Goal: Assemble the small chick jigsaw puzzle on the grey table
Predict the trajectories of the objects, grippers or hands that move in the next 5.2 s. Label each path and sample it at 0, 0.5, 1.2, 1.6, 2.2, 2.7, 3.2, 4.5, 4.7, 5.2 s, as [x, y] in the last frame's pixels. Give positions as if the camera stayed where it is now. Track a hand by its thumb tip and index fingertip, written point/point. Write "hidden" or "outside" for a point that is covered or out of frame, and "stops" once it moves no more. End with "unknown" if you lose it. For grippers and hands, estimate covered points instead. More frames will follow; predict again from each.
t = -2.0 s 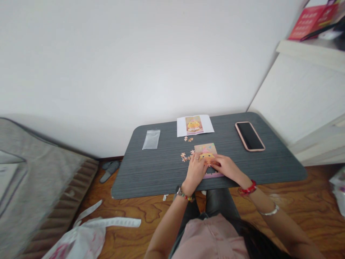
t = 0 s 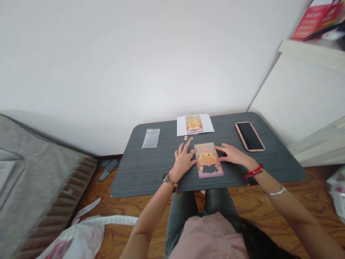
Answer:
left hand: [196, 162]/[197, 152] [196, 160]/[196, 151] [182, 163]/[183, 157] [178, 160]/[179, 157] [179, 152]/[181, 148] [183, 153]/[185, 150] [179, 148]/[183, 145] [189, 152]/[190, 152] stops
right hand: [218, 159]/[213, 147] [217, 158]/[213, 146] [215, 168]/[211, 163] [198, 170]/[197, 171] [189, 179]/[189, 179] [193, 178]/[191, 177] [207, 182]/[203, 181] stops

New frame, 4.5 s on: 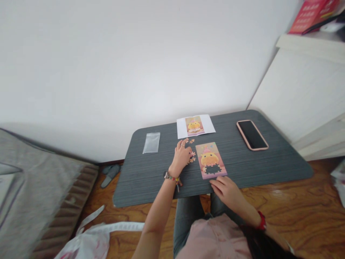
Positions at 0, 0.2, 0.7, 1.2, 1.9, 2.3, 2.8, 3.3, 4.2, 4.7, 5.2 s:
small pink jigsaw piece: [194, 153] [192, 153] [192, 153] [192, 152] [209, 155] [209, 167] [208, 167] stops
left hand: [191, 154]/[192, 154] [191, 156]/[189, 155] [191, 155]/[190, 155] [190, 152]/[191, 154] [207, 156]/[207, 157] [207, 167]/[207, 168] [205, 167]/[206, 165] [205, 168]/[207, 167] [205, 172]/[209, 168] [204, 171]/[208, 168] [196, 166]/[201, 163]
right hand: [214, 185]/[210, 186] [214, 186]/[210, 186] [213, 184]/[210, 185] [214, 178]/[211, 179] [213, 158]/[211, 158] [212, 168]/[212, 169] [211, 168]/[210, 169] [211, 169]/[210, 170] [215, 172]/[209, 168] [215, 174]/[210, 172] [218, 173]/[211, 169]

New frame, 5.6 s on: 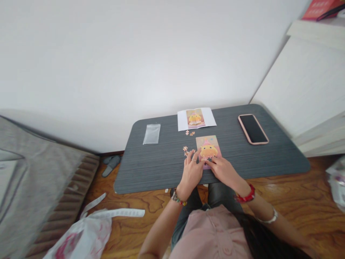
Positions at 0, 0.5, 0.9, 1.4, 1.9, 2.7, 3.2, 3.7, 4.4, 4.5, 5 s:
small pink jigsaw piece: [187, 132] [187, 132] [187, 132] [187, 132] [187, 132] [187, 132] [187, 132] [186, 134] [185, 139] stops
left hand: [201, 165]/[207, 162] [200, 164]/[206, 159] [195, 160]/[201, 157] [180, 156]/[180, 152] [182, 150]/[185, 149] [186, 156]/[186, 155] [183, 138]/[186, 136] [183, 137]/[187, 136] [184, 140]/[184, 138] [183, 142]/[184, 139] [182, 140]/[183, 143]
right hand: [211, 166]/[205, 162] [212, 164]/[206, 161] [219, 163]/[213, 159] [232, 161]/[226, 158] [231, 161]/[226, 158] [229, 160]/[224, 159] stops

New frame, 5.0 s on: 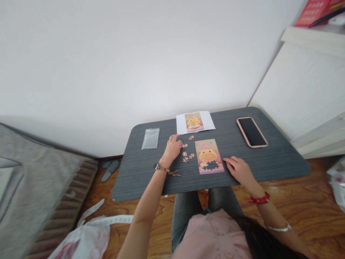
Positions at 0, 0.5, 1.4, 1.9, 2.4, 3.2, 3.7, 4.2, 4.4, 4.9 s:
small pink jigsaw piece: [185, 145] [197, 145] [205, 143] [209, 158] [210, 163] [210, 163] [210, 163] [210, 163] [210, 163] hidden
left hand: [181, 145]/[182, 147] [196, 148]/[197, 149] [200, 144]/[202, 145] [205, 160]/[205, 161] [205, 163]/[206, 166] [205, 164]/[208, 164] [205, 166]/[209, 164] stops
right hand: [228, 163]/[223, 162] [216, 152]/[212, 150] [211, 144]/[208, 144] [214, 159]/[211, 160] [214, 163]/[212, 165] [214, 164]/[212, 164] [214, 164]/[212, 164] [214, 165]/[212, 165] stops

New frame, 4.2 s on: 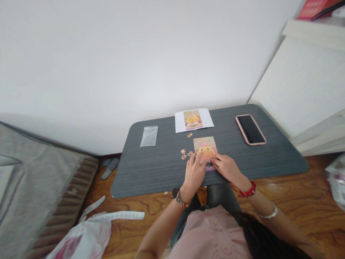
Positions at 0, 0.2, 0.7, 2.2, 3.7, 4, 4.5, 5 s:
left hand: [205, 165]/[208, 161] [204, 166]/[208, 160] [204, 166]/[207, 162] [197, 161]/[199, 153] [175, 150]/[178, 147] [180, 143]/[183, 139] [183, 152]/[182, 152] [182, 154]/[180, 153]
right hand: [213, 163]/[211, 162] [214, 164]/[209, 162] [215, 163]/[210, 162] [219, 157]/[215, 149] [185, 162]/[185, 160] [190, 163]/[189, 161] [190, 163]/[190, 162] [187, 162]/[186, 162]

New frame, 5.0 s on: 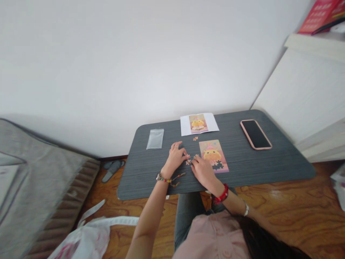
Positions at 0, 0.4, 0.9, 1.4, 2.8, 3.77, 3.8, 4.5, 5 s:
small pink jigsaw piece: [188, 156] [188, 157] [187, 159] [183, 162] [209, 161] [218, 161] stops
left hand: [187, 157]/[186, 156] [185, 158]/[186, 155] [185, 160]/[184, 159] [181, 163]/[180, 162] [208, 163]/[207, 161] [217, 163]/[216, 162] stops
right hand: [193, 165]/[192, 165] [192, 164]/[191, 165] [188, 167]/[187, 162] [185, 165]/[185, 165] [212, 162]/[212, 163] [220, 163]/[221, 163] stops

